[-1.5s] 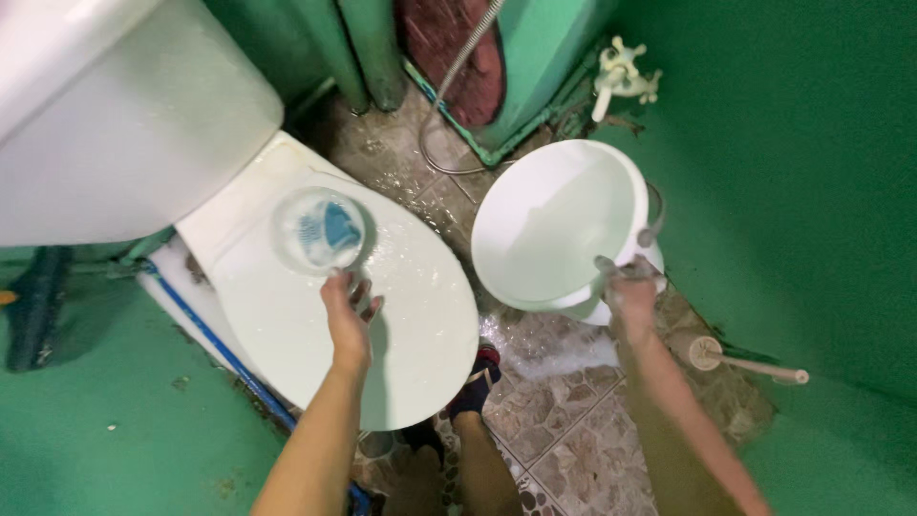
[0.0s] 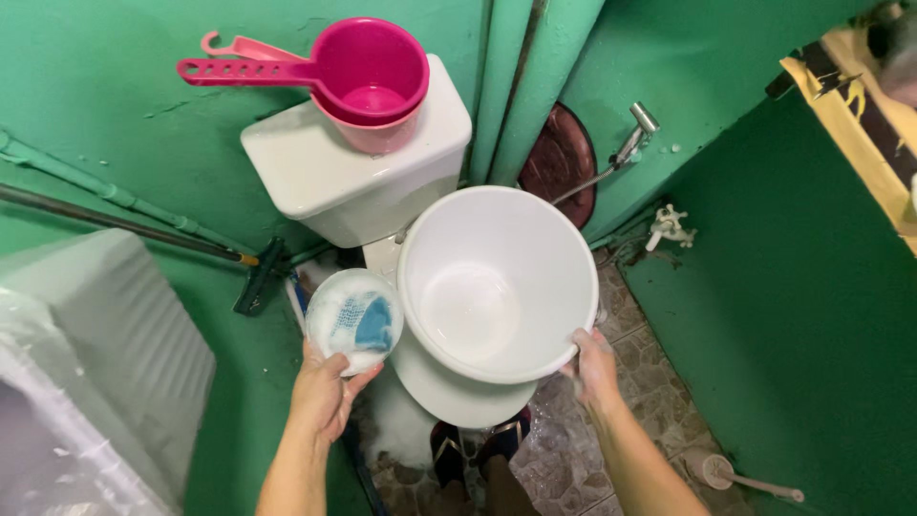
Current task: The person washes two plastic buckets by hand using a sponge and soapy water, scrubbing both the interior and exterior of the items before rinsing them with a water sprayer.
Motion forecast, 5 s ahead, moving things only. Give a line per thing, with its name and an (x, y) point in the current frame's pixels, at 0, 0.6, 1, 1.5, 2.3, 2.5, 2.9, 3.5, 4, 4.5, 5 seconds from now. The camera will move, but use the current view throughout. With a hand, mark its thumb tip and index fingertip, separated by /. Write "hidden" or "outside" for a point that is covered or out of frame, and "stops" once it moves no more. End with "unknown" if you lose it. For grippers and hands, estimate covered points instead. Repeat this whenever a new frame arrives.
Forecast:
white plastic bucket: (497, 284) (491, 320) (491, 320) (491, 320) (491, 320) (491, 320) (491, 320) (491, 320) (448, 308) (479, 316) (508, 342)
clear round soap tub: (354, 320) (469, 349) (653, 441) outside outside outside stops
blue sponge: (365, 321) (486, 371) (725, 510) outside outside outside outside outside (620, 351) (538, 334) (455, 410)
left hand: (350, 359)/(331, 316) (441, 385)/(441, 323) (626, 473)/(611, 391) outside outside outside outside (908, 512)/(902, 468) (413, 348)/(358, 331) (416, 327)/(400, 288) (432, 336)/(428, 313)
right hand: (572, 337)/(569, 323) (549, 354)/(555, 326) (714, 430)/(710, 423) outside outside outside outside outside (635, 320)/(623, 309) (571, 308)/(532, 302) (445, 413)/(446, 372)

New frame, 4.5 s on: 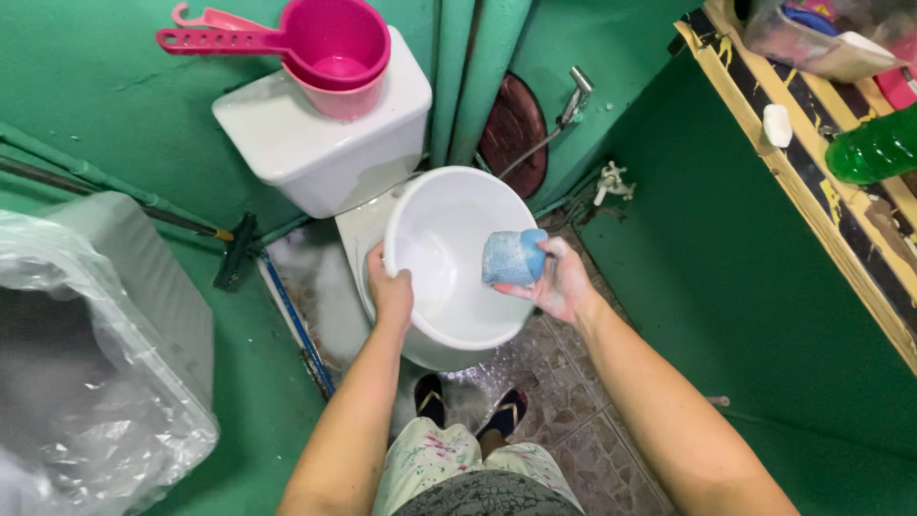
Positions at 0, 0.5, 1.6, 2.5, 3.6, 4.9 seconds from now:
white plastic bucket: (461, 259) (488, 251) (643, 404) (578, 320) (544, 301) (664, 411)
blue sponge: (513, 258) (447, 318) (532, 289) (467, 360) (510, 353) hidden
left hand: (406, 276)/(387, 243) (424, 258)/(419, 239) (508, 368)/(511, 352) (432, 323)/(424, 316) (457, 307)/(447, 310) (510, 356)/(503, 352)
right hand: (540, 240)/(507, 241) (439, 339)/(437, 308) (497, 304)/(501, 286) (461, 374)/(465, 342) (530, 377)/(510, 330) (443, 326)/(431, 322)

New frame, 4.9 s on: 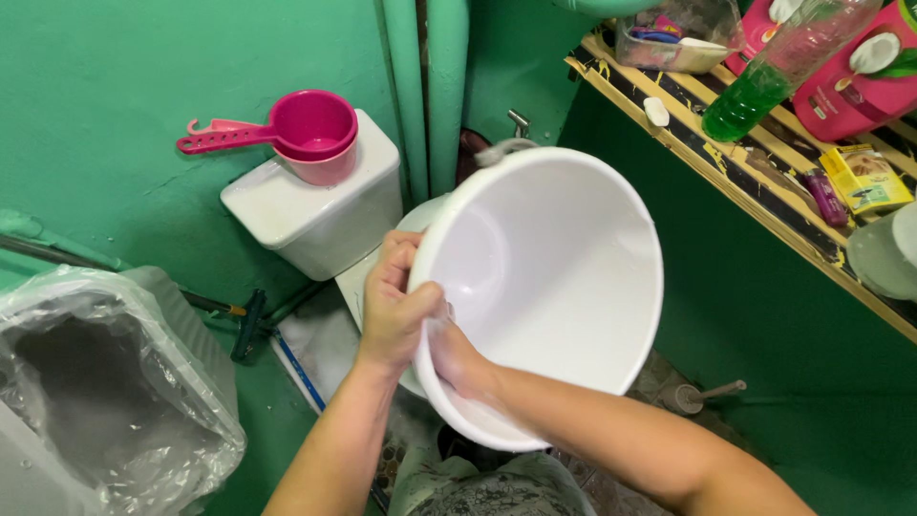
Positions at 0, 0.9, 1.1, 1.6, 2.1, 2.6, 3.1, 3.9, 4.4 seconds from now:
white plastic bucket: (530, 294) (542, 288) (530, 286) (526, 276) (517, 270) (558, 303) (543, 275) (529, 288) (536, 296)
blue sponge: hidden (488, 160) (496, 168) (437, 247) (418, 211) (417, 235) (417, 254) (489, 219) (423, 248)
left hand: (433, 289)/(427, 287) (469, 278)/(466, 236) (459, 284)/(464, 242) (428, 262)/(436, 231) (384, 259)/(400, 232) (430, 297)/(437, 281) (408, 272)/(421, 254) (414, 281)/(426, 267) (406, 289)/(419, 271)
right hand: (407, 309)/(401, 312) (476, 188)/(492, 169) (478, 187)/(490, 179) (434, 245)/(427, 250) (415, 210)/(419, 204) (408, 262)/(417, 258) (405, 265)/(410, 247) (488, 233)/(491, 231) (431, 268)/(404, 259)

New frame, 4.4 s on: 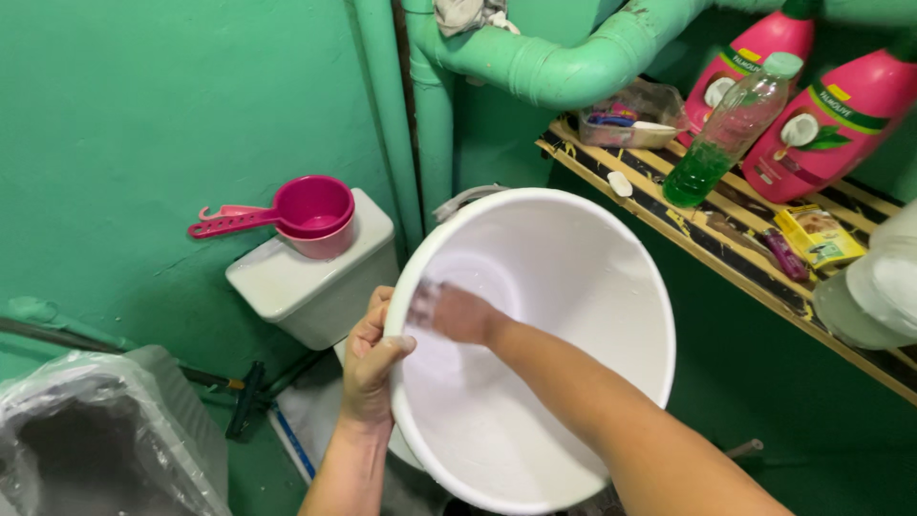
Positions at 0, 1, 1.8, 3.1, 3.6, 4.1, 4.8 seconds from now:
white plastic bucket: (529, 348) (502, 329) (499, 365) (506, 347) stops
blue sponge: (424, 302) (467, 340) (471, 287) (404, 324) (413, 292) (403, 305) (500, 310)
left hand: (406, 347)/(417, 328) (401, 333)/(412, 315) (422, 343)/(428, 332) (389, 333)/(397, 329) (382, 347)/(380, 346) (377, 342)/(387, 334) (392, 327)/(397, 325)
right hand: (433, 322)/(406, 314) (460, 366)/(460, 333) (485, 312)/(471, 292) (402, 355)/(399, 334) (419, 318)/(400, 304) (411, 338)/(384, 326) (475, 332)/(475, 326)

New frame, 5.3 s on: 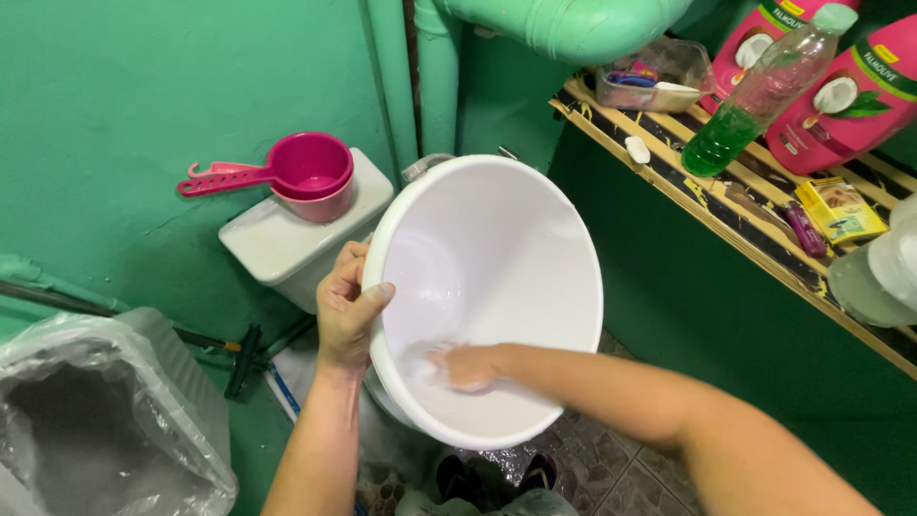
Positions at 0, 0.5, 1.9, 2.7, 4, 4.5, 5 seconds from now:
white plastic bucket: (483, 301) (477, 301) (482, 274) (495, 244) (510, 290) (553, 307) (476, 283)
blue sponge: (426, 364) (439, 383) (500, 345) (517, 318) (431, 362) (427, 323) (445, 351)
left hand: (390, 292)/(389, 292) (386, 284)/(389, 282) (428, 287)/(423, 285) (452, 316)/(408, 276) (413, 339)/(408, 320) (438, 345)/(432, 338) (394, 333)/(391, 322)
right hand: (428, 380)/(415, 353) (437, 399)/(425, 377) (510, 400)/(483, 351) (533, 336)/(511, 327) (438, 367)/(431, 347) (423, 322)/(420, 314) (448, 366)/(436, 353)

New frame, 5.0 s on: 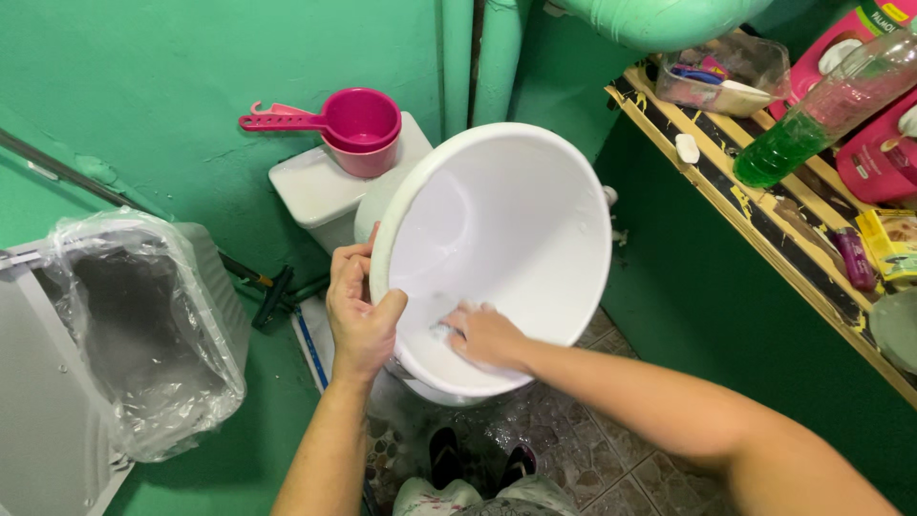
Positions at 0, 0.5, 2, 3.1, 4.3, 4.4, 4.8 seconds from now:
white plastic bucket: (487, 259) (508, 263) (483, 236) (518, 250) (500, 272) (499, 269) (485, 245)
blue sponge: (449, 324) (447, 291) (438, 313) (490, 295) (412, 327) (432, 308) (411, 302)
left hand: (397, 292)/(396, 280) (407, 292)/(405, 280) (404, 276)/(373, 244) (430, 311)/(420, 279) (393, 277)/(390, 264) (387, 272)/(389, 269) (384, 252)/(383, 249)
right hand: (448, 339)/(440, 324) (443, 311)/(441, 294) (453, 349)/(434, 316) (487, 312)/(478, 294) (412, 344)/(421, 310) (419, 318)/(429, 293) (407, 317)/(412, 286)

